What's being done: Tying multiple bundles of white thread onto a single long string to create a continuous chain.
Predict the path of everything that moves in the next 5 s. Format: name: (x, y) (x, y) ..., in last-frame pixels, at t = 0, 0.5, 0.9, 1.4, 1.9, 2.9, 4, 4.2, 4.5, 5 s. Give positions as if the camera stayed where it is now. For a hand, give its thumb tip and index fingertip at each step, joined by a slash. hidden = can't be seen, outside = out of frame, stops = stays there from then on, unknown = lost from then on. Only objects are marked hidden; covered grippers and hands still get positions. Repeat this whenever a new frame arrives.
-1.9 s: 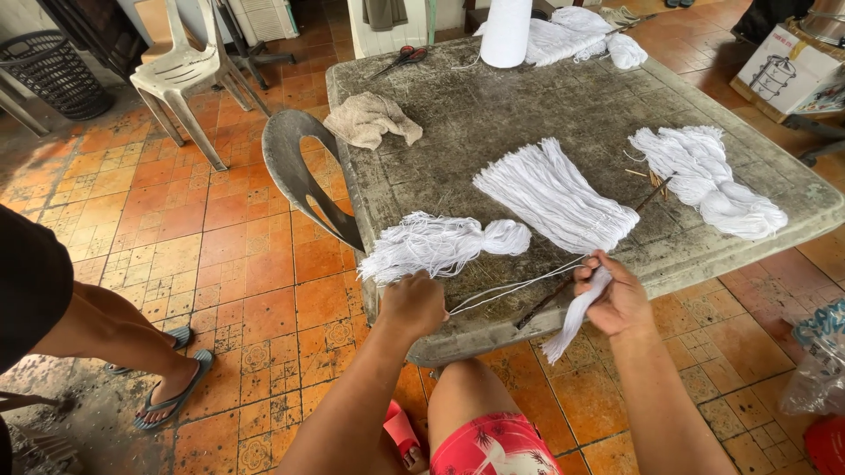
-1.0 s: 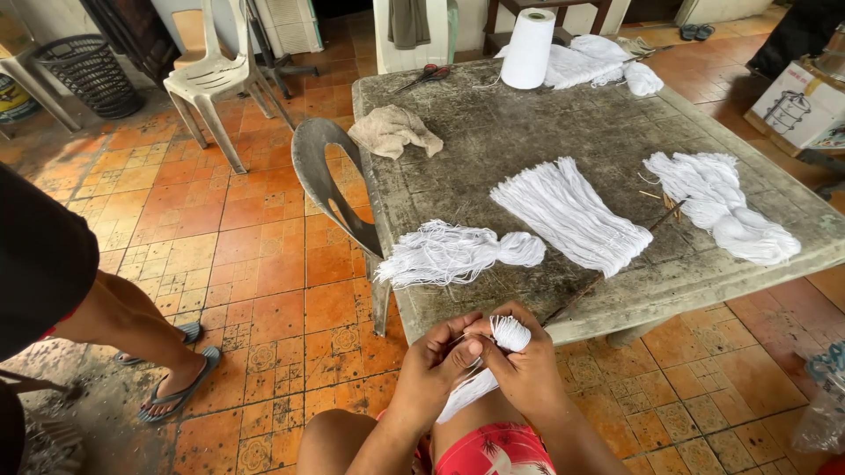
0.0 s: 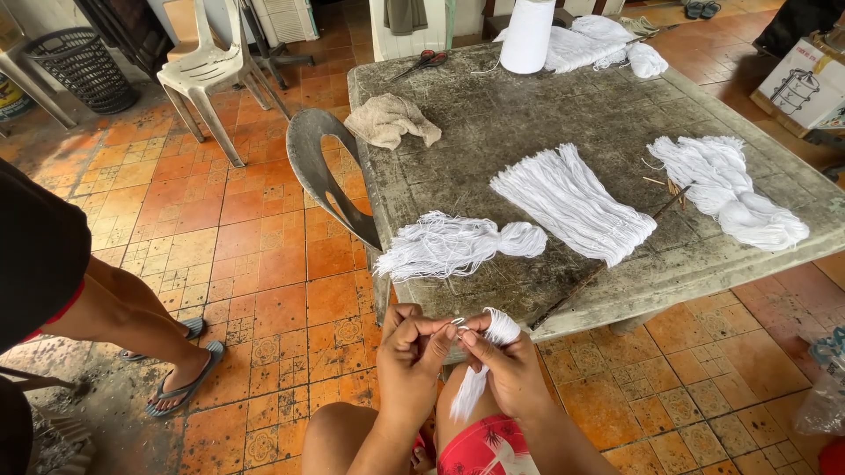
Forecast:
small white thread bundle: (491, 343) (510, 340) (500, 340) (531, 346) (552, 268) (587, 279) (572, 278) (557, 276) (573, 280) (601, 279)
single white thread strand: (458, 323) (463, 334) (469, 331) (508, 316) hidden hidden hidden hidden hidden hidden
single white thread strand: hidden hidden hidden hidden hidden (514, 282) (514, 276) (495, 251) (487, 264) (514, 270)
left hand: (452, 329)/(453, 324) (460, 339)/(461, 338) (461, 336)/(461, 333) (461, 329)/(464, 333) (447, 272)/(438, 241) (466, 278)/(457, 288) (492, 266)/(486, 266) (459, 265)/(457, 266) (432, 282)/(428, 282) (440, 287)/(436, 288)
right hand: (468, 336)/(465, 335) (476, 333)/(478, 327) (501, 324)/(491, 322) (547, 324)/(536, 323) (470, 253)/(468, 245) (570, 267)/(565, 266) (556, 224)/(548, 210) (544, 205)/(538, 194) (568, 208)/(563, 198) (589, 228)/(584, 218)

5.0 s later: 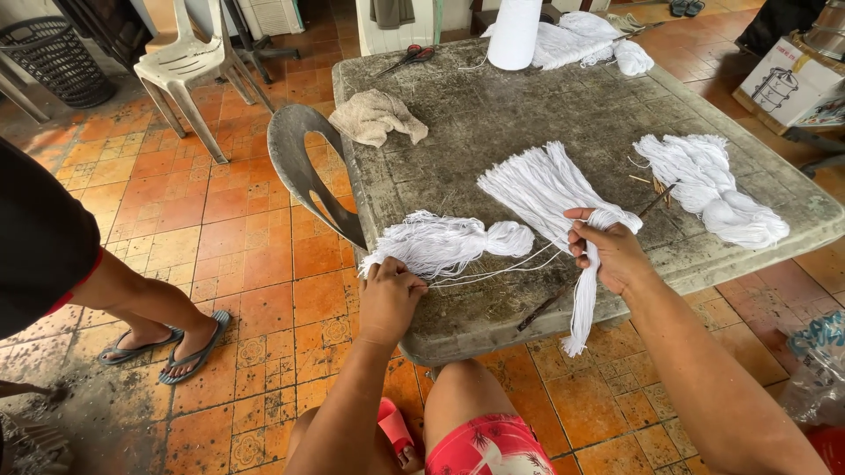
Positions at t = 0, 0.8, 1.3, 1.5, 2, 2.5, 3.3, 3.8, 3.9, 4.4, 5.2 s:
small white thread bundle: (586, 280) (589, 280) (483, 337) (489, 328) (441, 395) (472, 340) (457, 366) (615, 304) (641, 287) (589, 278) (569, 279)
single white thread strand: (499, 270) (451, 310) (417, 394) (433, 341) (409, 355) (431, 351) (433, 347) (546, 329) hidden hidden hidden
left hand: (424, 288)/(419, 289) (362, 350)/(355, 349) (431, 346)/(436, 333) (427, 345)/(429, 346) (428, 354)/(428, 350) (426, 358)/(425, 352) (435, 348)/(439, 344) (477, 248)/(477, 241) (486, 233)/(483, 216) (486, 261)/(490, 257) (487, 261)/(491, 251)
right hand: (574, 228)/(569, 217) (542, 276)/(556, 250) (440, 344)/(439, 308) (444, 341)/(448, 302) (421, 353)/(425, 342) (441, 340)/(437, 339) (476, 324)/(463, 344) (637, 262)/(641, 222) (635, 256)/(658, 210) (556, 268)/(553, 257) (538, 240)/(541, 240)

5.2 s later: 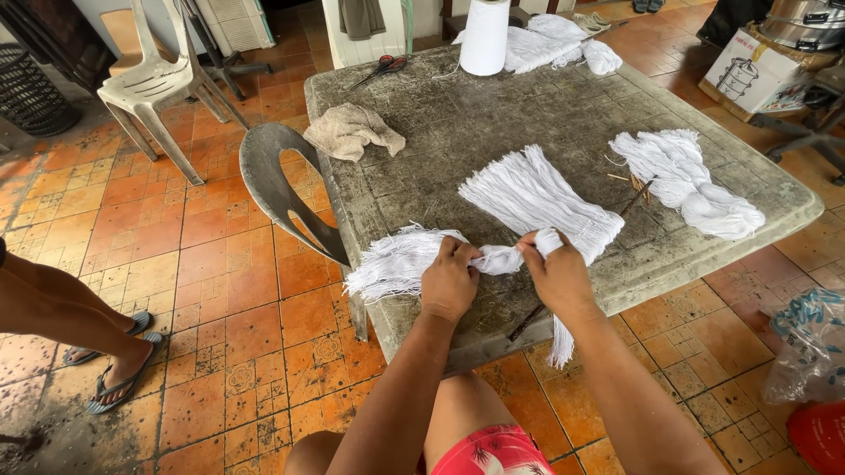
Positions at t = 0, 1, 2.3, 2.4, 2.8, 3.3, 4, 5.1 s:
small white thread bundle: (554, 284) (558, 303) (594, 302) (593, 308) (592, 300) (616, 303) (481, 373) (454, 405)
single white thread strand: hidden (522, 300) (502, 296) (497, 301) (490, 302) (499, 297) (436, 361) (425, 351)
left hand: (472, 271)/(475, 260) (550, 307)/(558, 303) (430, 309)/(424, 312) (419, 311)/(415, 311) (410, 320)/(408, 322) (415, 328)/(399, 311) (450, 366)/(446, 325) (422, 360)/(426, 357)
right hand: (521, 246)/(524, 246) (536, 287)/(528, 284) (573, 262)/(569, 270) (569, 266)/(567, 269) (563, 270)/(561, 270) (604, 276)/(599, 256) (454, 357)/(444, 337) (438, 360)/(439, 355)

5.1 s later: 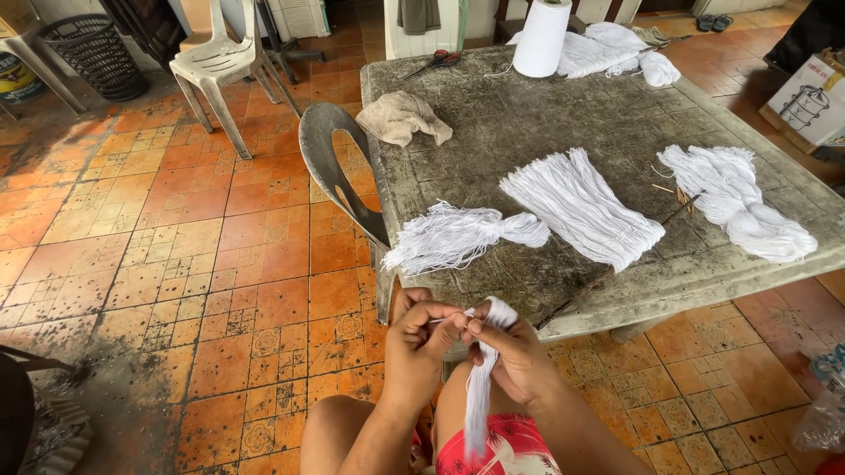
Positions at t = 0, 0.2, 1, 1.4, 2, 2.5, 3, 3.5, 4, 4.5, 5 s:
small white thread bundle: (482, 369) (506, 325) (499, 335) (488, 356) (662, 311) (599, 265) (595, 283) (615, 280) (608, 313) (614, 319) (618, 313)
single white thread strand: (462, 314) (470, 314) (473, 319) (480, 340) hidden hidden hidden hidden hidden hidden hidden
left hand: (461, 318)/(465, 316) (460, 323)/(460, 312) (463, 327)/(463, 322) (484, 327)/(488, 325) (505, 226)/(496, 205) (501, 246)/(501, 244) (499, 240)/(503, 236) (537, 241)/(549, 228) (467, 281)/(460, 285) (468, 300)/(466, 298) (467, 287)/(462, 287)
right hand: (471, 326)/(473, 323) (479, 324)/(476, 320) (505, 311)/(496, 311) (474, 386)/(480, 381) (635, 297)/(662, 253) (566, 249)/(563, 243) (600, 218)/(602, 219) (591, 295)/(581, 294) (608, 256)/(607, 260) stops

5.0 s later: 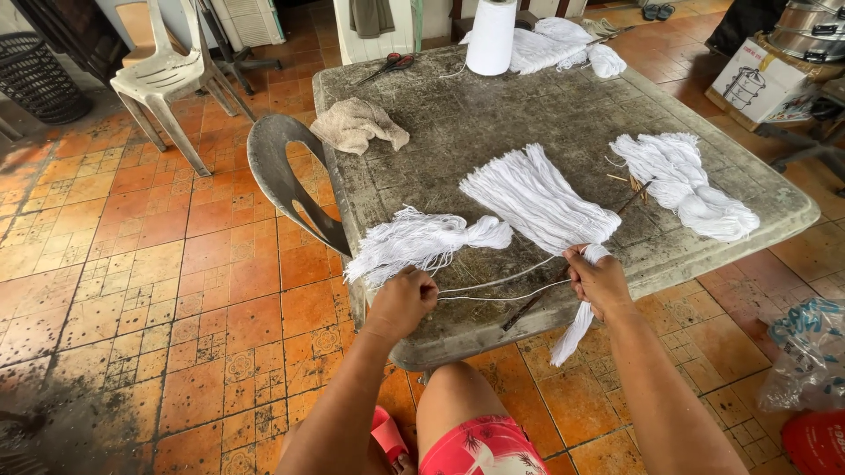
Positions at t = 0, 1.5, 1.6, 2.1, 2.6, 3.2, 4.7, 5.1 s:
small white thread bundle: (584, 306) (559, 297) (510, 327) (492, 328) (460, 374) (473, 361) (563, 255) (554, 286)
single white thread strand: (502, 288) (468, 326) (465, 346) (437, 334) (437, 331) (443, 338) hidden hidden
left hand: (433, 294)/(428, 294) (434, 283)/(445, 283) (459, 320)/(486, 306) (439, 343)/(440, 342) (427, 336)/(429, 326) (438, 344)/(438, 346) (468, 250)/(468, 244) (469, 251)/(469, 244)
right hand: (571, 256)/(569, 259) (519, 308)/(528, 293) (474, 334)/(470, 325) (459, 334)/(456, 324) (445, 340)/(442, 338) (457, 344)/(450, 337) (532, 258)/(531, 253) (511, 239)/(520, 234)

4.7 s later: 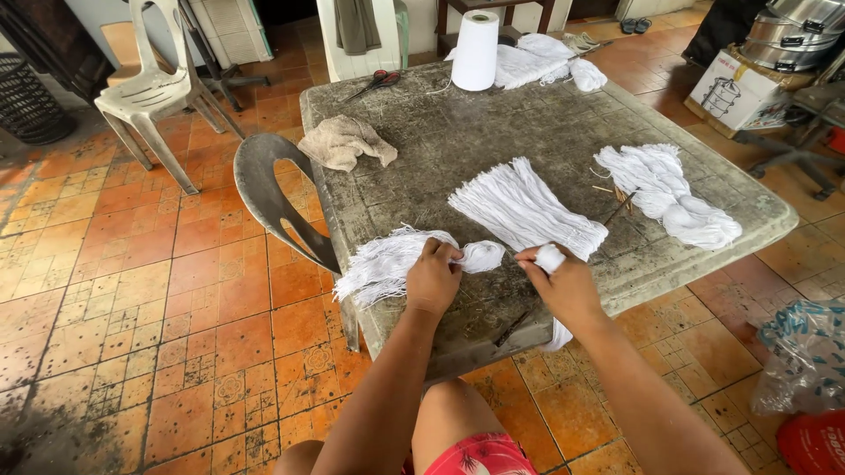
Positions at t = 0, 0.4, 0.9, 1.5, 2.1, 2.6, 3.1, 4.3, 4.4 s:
small white thread bundle: (552, 270) (544, 301) (610, 268) (548, 318) (550, 313) (550, 318) (553, 322) (455, 341) (441, 358)
single white thread strand: hidden hidden hidden (515, 303) (469, 301) (470, 299) (485, 301) (396, 353) (406, 352)
left hand: (458, 267)/(457, 261) (459, 268)/(459, 261) (452, 257)/(457, 246) (517, 306)/(519, 312) (399, 313)/(399, 312) (404, 313)/(398, 318) (412, 325)/(405, 319) (399, 354)/(401, 357) (405, 361)/(407, 361)
right hand: (522, 274)/(520, 269) (501, 255)/(509, 250) (635, 205)/(644, 210) (532, 300)/(528, 308) (552, 261)/(552, 272) (556, 261)/(552, 270) (560, 267)/(562, 266) (410, 354)/(408, 326) (420, 340)/(414, 333)

